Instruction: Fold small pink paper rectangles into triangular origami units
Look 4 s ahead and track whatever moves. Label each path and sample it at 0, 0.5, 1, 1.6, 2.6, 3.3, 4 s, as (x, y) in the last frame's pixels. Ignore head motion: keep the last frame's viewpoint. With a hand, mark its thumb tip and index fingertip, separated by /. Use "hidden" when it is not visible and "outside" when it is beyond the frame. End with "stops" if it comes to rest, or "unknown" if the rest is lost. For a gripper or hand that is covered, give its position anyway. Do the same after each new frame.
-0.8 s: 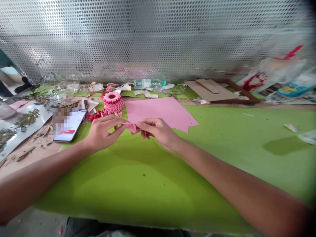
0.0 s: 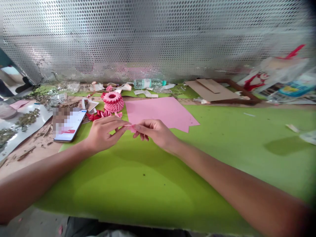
left hand: (127, 126)/(130, 125) (128, 129)/(134, 130) (124, 120)/(129, 121) (133, 129)/(128, 139) (132, 131)/(126, 139) (126, 128)/(128, 126) (128, 130)/(132, 134)
right hand: (132, 126)/(133, 132) (136, 125)/(136, 132) (135, 124)/(137, 132) (134, 129)/(137, 138) (132, 131)/(133, 139) (135, 126)/(137, 136) (134, 128)/(134, 137)

